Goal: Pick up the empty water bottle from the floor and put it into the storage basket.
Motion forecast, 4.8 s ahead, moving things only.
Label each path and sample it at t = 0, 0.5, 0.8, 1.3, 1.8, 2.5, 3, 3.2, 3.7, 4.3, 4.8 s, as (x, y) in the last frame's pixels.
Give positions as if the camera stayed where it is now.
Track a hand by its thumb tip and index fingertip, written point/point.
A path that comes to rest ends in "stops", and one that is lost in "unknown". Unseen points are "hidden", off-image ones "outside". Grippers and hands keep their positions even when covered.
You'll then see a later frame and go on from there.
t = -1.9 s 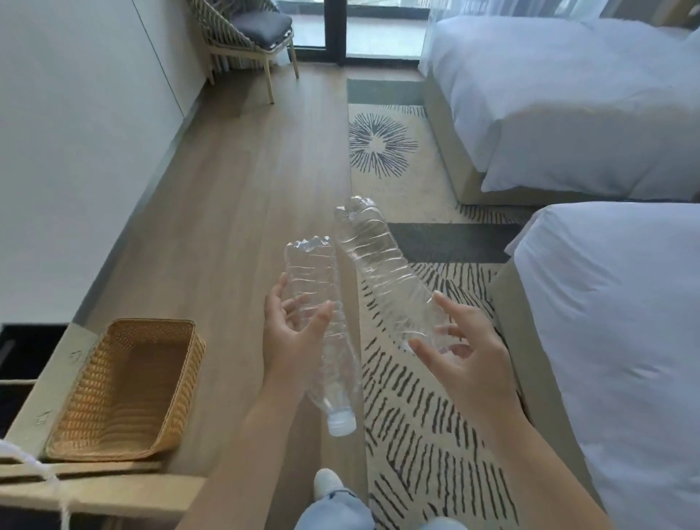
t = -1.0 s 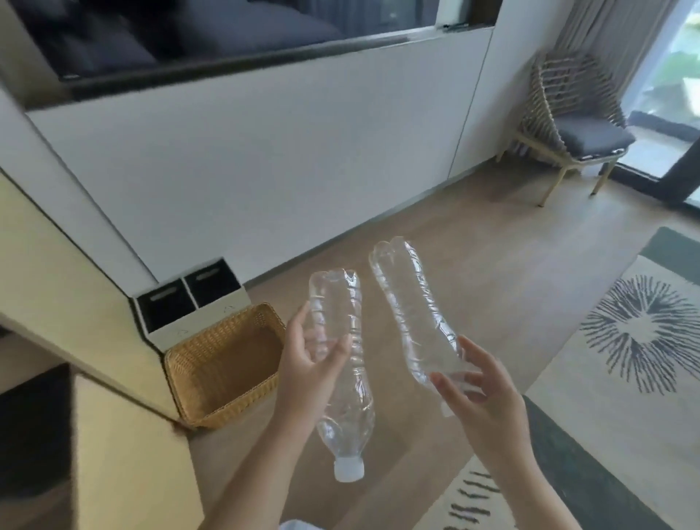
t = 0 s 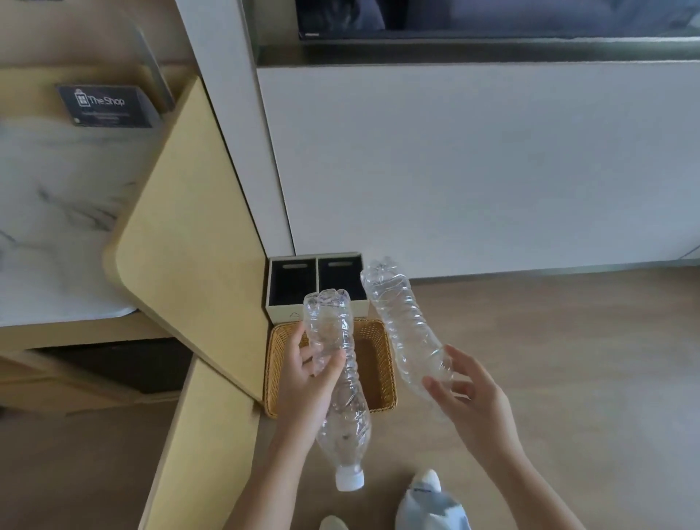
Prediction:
clear plastic bottle with white cap: (339, 385) (354, 297) (345, 309) (346, 355) (340, 386) (343, 374) stops
clear plastic bottle with white cap: (407, 331) (390, 267) (378, 291) (372, 338) (363, 358) stops
left hand: (343, 350)/(306, 318) (354, 273)/(324, 261) (346, 290)/(321, 280) (348, 341)/(331, 331) (341, 370)/(327, 364) (348, 365)/(333, 356) (348, 368)/(331, 359) (346, 368)/(332, 359) (342, 356)/(338, 346) (332, 298)/(327, 291) (315, 253)/(305, 237)
right hand: (422, 381)/(440, 346) (402, 296)/(409, 280) (386, 317)/(393, 305) (375, 357)/(383, 351) (366, 376)/(374, 370) (366, 381)/(373, 371) (367, 382)/(376, 373) (369, 378)/(378, 370) (368, 352)/(372, 343) (359, 274)/(360, 265) (368, 228)/(369, 214)

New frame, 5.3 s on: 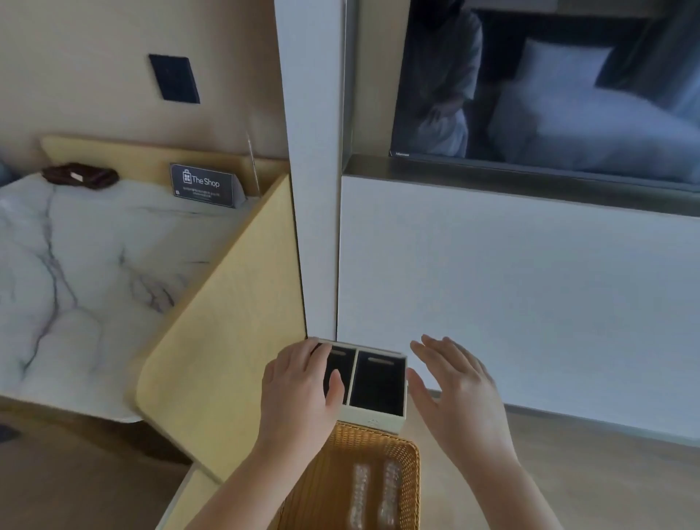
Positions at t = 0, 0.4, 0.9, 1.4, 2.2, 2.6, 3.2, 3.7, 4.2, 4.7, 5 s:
left hand: (331, 380)/(324, 356) (320, 401)/(307, 373) (313, 524)/(284, 489) outside unknown
right hand: (410, 377)/(414, 351) (407, 385)/(407, 357) (401, 457)/(392, 419) outside unknown

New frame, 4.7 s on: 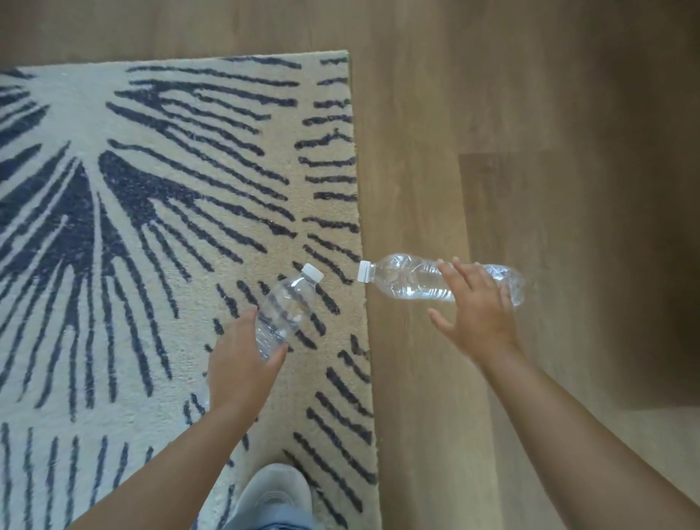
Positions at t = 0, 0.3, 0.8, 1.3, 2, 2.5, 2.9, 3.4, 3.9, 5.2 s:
clear plastic bottle with white cap: (276, 322) (275, 323) (244, 369) (58, 439) hidden hidden hidden hidden hidden hidden
clear plastic bottle with white cap: (443, 280) (435, 299) (449, 327) hidden hidden hidden hidden hidden hidden hidden
left hand: (286, 341)/(252, 305) (288, 337)/(256, 300) (272, 358)/(227, 320) (127, 377)/(44, 268) unknown
right hand: (429, 307)/(442, 258) (424, 310)/(433, 262) (431, 335)/(464, 284) unknown

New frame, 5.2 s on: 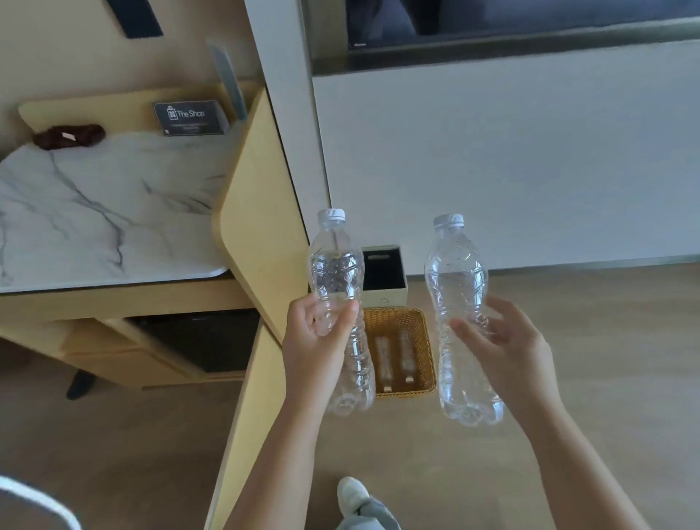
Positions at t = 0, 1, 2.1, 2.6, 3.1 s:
clear plastic bottle with white cap: (341, 315) (339, 212) (347, 344) (346, 357) (345, 361)
clear plastic bottle with white cap: (462, 322) (393, 207) (376, 345) (373, 355) (367, 361)
left hand: (354, 304)/(325, 293) (345, 203)/(328, 203) (353, 339)/(339, 338) (352, 354)/(341, 351) (351, 359)/(336, 355)
right hand: (451, 320)/(473, 295) (388, 202)/(399, 194) (373, 339)/(382, 338) (370, 350)/(379, 349) (364, 358)/(372, 356)

